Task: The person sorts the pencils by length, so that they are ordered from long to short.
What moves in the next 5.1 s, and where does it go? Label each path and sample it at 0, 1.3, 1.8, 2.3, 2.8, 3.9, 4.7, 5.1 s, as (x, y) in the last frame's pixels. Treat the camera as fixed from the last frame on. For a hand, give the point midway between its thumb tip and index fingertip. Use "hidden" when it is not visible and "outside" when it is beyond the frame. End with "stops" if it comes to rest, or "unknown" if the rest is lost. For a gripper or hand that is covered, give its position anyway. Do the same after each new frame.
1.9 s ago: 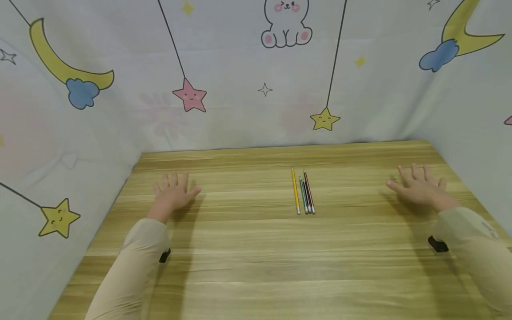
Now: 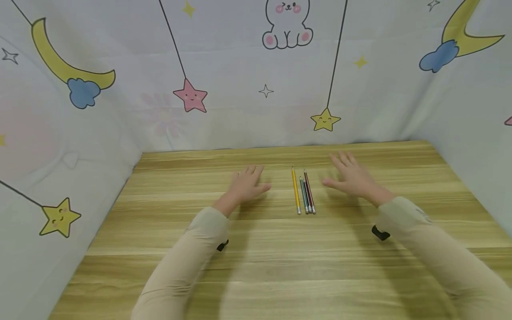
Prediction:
yellow pencil: (296, 191) (296, 191) (296, 191) (294, 191) (295, 189) (296, 193) (258, 199) (237, 205)
red striped pencil: (310, 191) (310, 191) (312, 191) (313, 191) (314, 191) (302, 194) (287, 209) (285, 214)
left hand: (262, 175) (287, 182) (290, 186) (290, 188) (292, 184) (292, 189) (255, 195) (236, 200)
right hand: (322, 168) (304, 178) (304, 181) (304, 183) (303, 182) (294, 185) (279, 200) (277, 205)

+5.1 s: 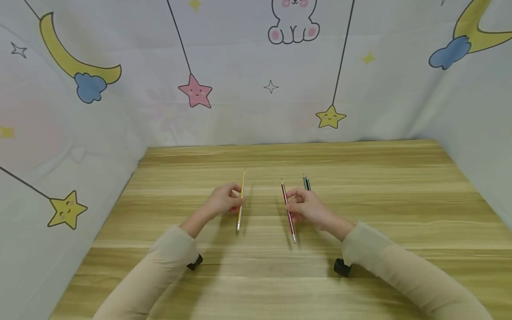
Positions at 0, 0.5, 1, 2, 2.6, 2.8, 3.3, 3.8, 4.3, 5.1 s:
yellow pencil: (241, 201) (230, 209) stops
red striped pencil: (289, 211) (289, 214) (286, 215) (255, 206) (248, 207) (246, 207) (243, 208) (240, 211) (235, 212) (235, 212)
left hand: (240, 196) (229, 205) (227, 206) stops
right hand: (281, 202) (281, 204) (279, 206) (248, 197) (240, 197) (238, 199) (236, 201) (235, 201) (232, 203) (236, 205)

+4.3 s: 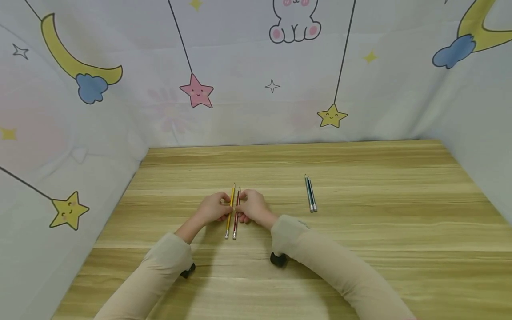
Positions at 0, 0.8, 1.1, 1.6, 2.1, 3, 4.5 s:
left hand: (228, 205) (227, 202) (234, 196) (270, 189) (295, 184) (307, 192) (300, 195)
right hand: (233, 204) (238, 205) (251, 207) (283, 192) (303, 180) (306, 184) (309, 184)

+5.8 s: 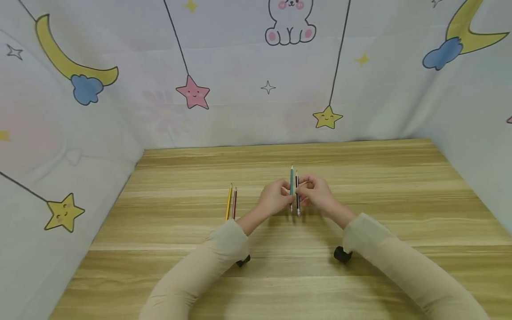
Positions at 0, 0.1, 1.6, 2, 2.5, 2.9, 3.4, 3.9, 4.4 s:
teal pencil: (292, 189) (289, 190) (241, 209) (241, 215) stops
dark navy pencil: (298, 194) (296, 194) (298, 201) (299, 203) (297, 203) (292, 204) (281, 206) (264, 209) (253, 215)
left hand: (288, 193) (285, 194) (238, 213) stops
right hand: (292, 186) (290, 188) (291, 193) (291, 195) (289, 195) (284, 196) (274, 197) (256, 200) (246, 206)

